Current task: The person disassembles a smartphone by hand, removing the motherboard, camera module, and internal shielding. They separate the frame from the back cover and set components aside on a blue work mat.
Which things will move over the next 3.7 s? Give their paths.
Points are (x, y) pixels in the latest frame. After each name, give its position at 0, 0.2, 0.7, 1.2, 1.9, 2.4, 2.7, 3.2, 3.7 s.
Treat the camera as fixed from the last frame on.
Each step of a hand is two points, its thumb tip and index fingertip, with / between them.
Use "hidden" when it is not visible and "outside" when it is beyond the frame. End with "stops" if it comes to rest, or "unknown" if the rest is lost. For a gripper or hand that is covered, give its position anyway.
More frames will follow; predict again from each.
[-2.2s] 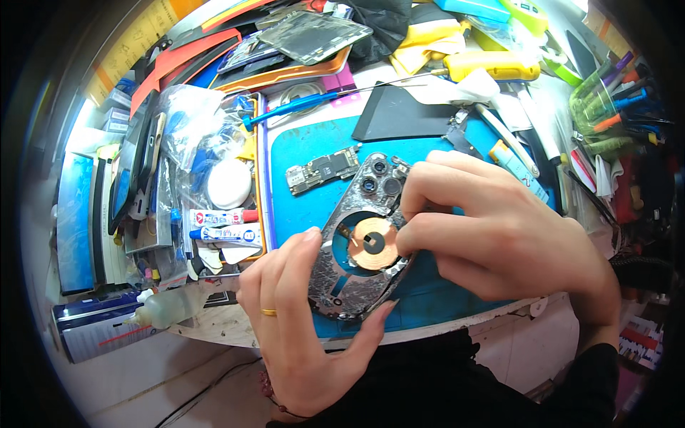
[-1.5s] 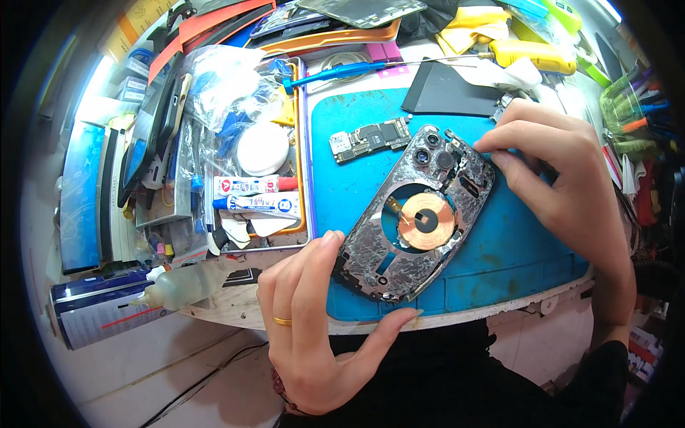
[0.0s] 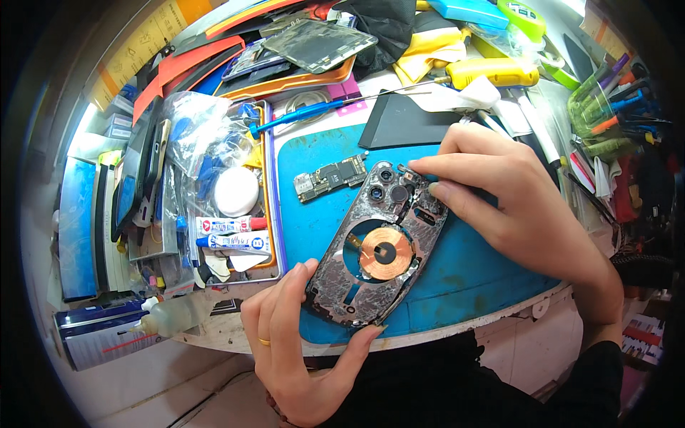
left hand: (366, 328)/(293, 261) (365, 329)/(299, 265) (364, 327)/(306, 268) (360, 329)/(304, 270) (340, 330)/(279, 275) (333, 331)/(272, 268) (335, 330)/(269, 268) (332, 331)/(275, 271) (331, 331)/(278, 271)
right hand: (444, 186)/(426, 165) (439, 180)/(419, 159) (429, 182)/(413, 164) (429, 183)/(404, 158) (441, 192)/(413, 156) (440, 191)/(413, 156) (437, 193)/(413, 160) (436, 191)/(408, 161) (438, 189)/(406, 167)

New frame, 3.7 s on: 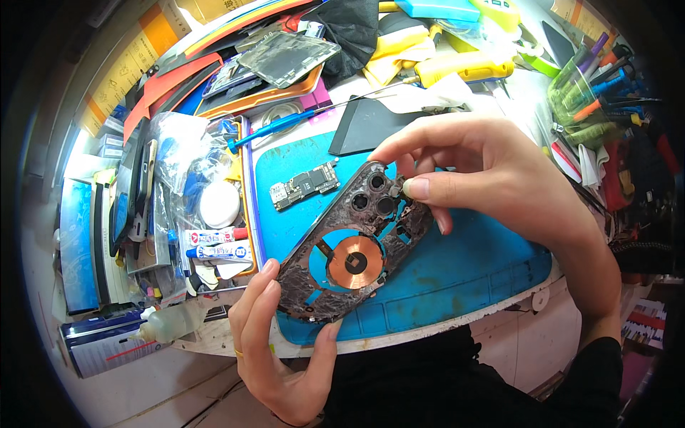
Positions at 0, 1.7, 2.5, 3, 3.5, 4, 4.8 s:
left hand: (319, 334)/(260, 278) (318, 334)/(278, 279) (315, 334)/(280, 279) (313, 340)/(274, 279) (317, 329)/(280, 272) (313, 339)/(270, 274) (313, 339)/(271, 275)
right hand: (408, 190)/(378, 170) (406, 185)/(379, 172) (405, 188)/(374, 171) (413, 188)/(365, 161) (411, 186)/(362, 161) (407, 190)/(364, 163) (410, 191)/(370, 174)

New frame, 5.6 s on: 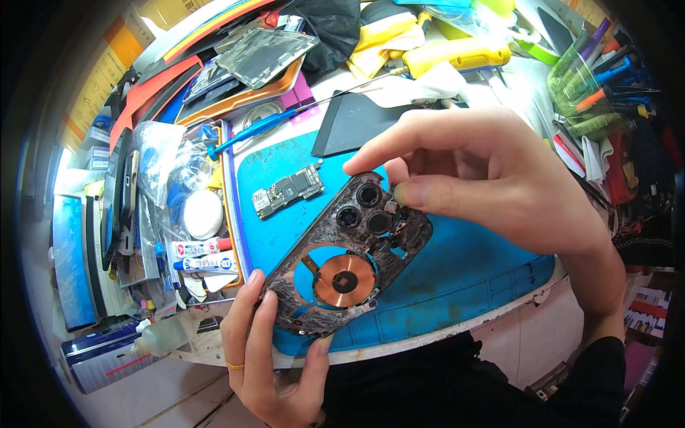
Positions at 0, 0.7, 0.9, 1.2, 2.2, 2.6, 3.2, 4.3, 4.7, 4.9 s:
damaged smartphone chassis with copper charging coil: (344, 258) (345, 270) (345, 272) (347, 273) (335, 263) (338, 266) (343, 267) (334, 235) (340, 242) (339, 242)
left hand: (307, 347)/(260, 288) (305, 355)/(249, 298) (307, 357)/(247, 299) (305, 359)/(248, 299) (306, 339)/(250, 292) (326, 335)/(266, 277) (321, 330)/(279, 270) (298, 294)/(274, 225) (301, 305)/(268, 231) (295, 297)/(267, 227)
right hand: (394, 189)/(358, 175) (399, 198)/(362, 179) (399, 201)/(365, 181) (403, 204)/(367, 182) (406, 207)/(364, 181) (411, 192)/(373, 169) (418, 192)/(382, 168) (444, 179)/(423, 143) (447, 188)/(436, 155) (440, 183)/(428, 151)

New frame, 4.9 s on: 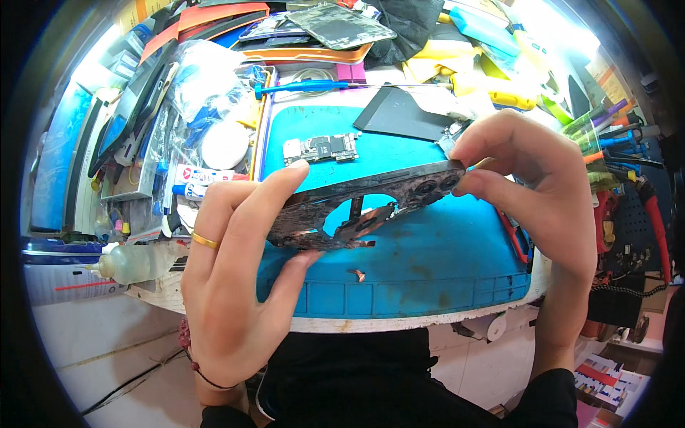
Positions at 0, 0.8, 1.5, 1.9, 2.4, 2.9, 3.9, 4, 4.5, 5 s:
damaged smartphone chassis with copper charging coil: (360, 208) (372, 230) (370, 244) (372, 248) stops
left hand: (288, 258)/(297, 173) (315, 277)/(312, 255) (334, 313)/(317, 243) (336, 307)/(314, 236) (342, 306)/(328, 221) (351, 306)/(321, 217) (356, 313)/(317, 231) (355, 313)/(315, 236) (354, 312)/(315, 234) (359, 318)/(310, 216)
right hand: (460, 183)/(458, 154) (472, 207)/(476, 209) (462, 212)/(427, 183) (466, 213)/(430, 188) (443, 280)/(395, 196) (444, 269)/(409, 208) (443, 271)/(441, 241) (443, 275)/(444, 242) (441, 277)/(422, 225) (435, 279)/(412, 229)

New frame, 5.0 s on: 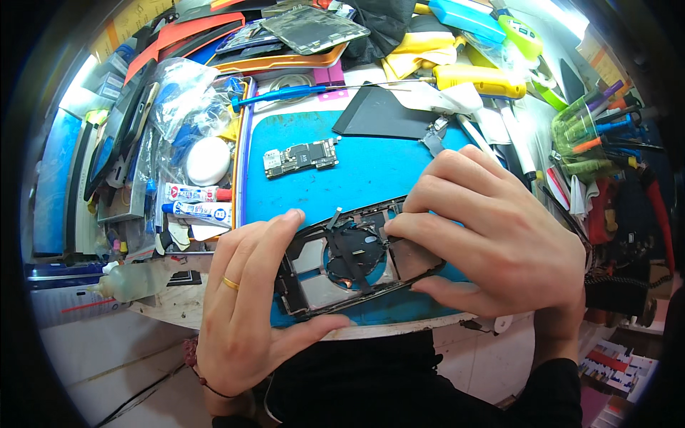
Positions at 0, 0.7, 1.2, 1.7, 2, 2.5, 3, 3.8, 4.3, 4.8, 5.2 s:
damaged smartphone chassis with copper charging coil: (359, 256) (357, 257) (358, 263) (358, 252) (356, 241) stops
left hand: (351, 324)/(294, 225) (296, 266)/(272, 242) (299, 273)/(273, 245) (299, 275)/(280, 231) (296, 269)/(279, 227) (297, 268)/(273, 222) (298, 267)/(275, 221) (296, 266)/(277, 221) (296, 267)/(281, 224) stops
right hand: (428, 281)/(399, 232) (407, 199)/(410, 189) (412, 210)/(411, 198) (427, 211)/(423, 199) (430, 193)/(427, 183) (431, 182)/(427, 173) (429, 182)/(425, 173) (424, 193)/(421, 184) (428, 203)/(422, 191) (434, 189)/(426, 180) (432, 188)/(425, 179)

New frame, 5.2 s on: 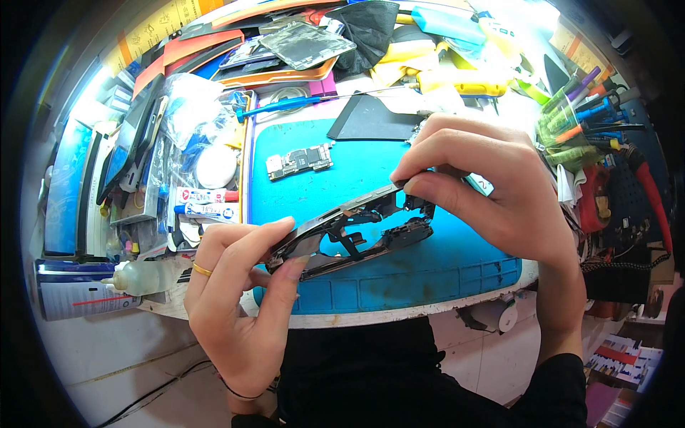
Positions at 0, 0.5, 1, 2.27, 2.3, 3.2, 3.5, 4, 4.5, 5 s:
damaged smartphone chassis with copper charging coil: (349, 232) (351, 236) (351, 233) (356, 232) (356, 233) (357, 240) (357, 248) (352, 260) (355, 233) (353, 228)
left hand: (295, 261)/(284, 221) (291, 260)/(282, 220) (290, 260)/(280, 220) (291, 255)/(284, 226) (291, 255)/(284, 227) (301, 264)/(297, 238) (301, 274)/(301, 244) (301, 295)/(309, 257) (285, 256)/(296, 225) (286, 237)/(294, 210)

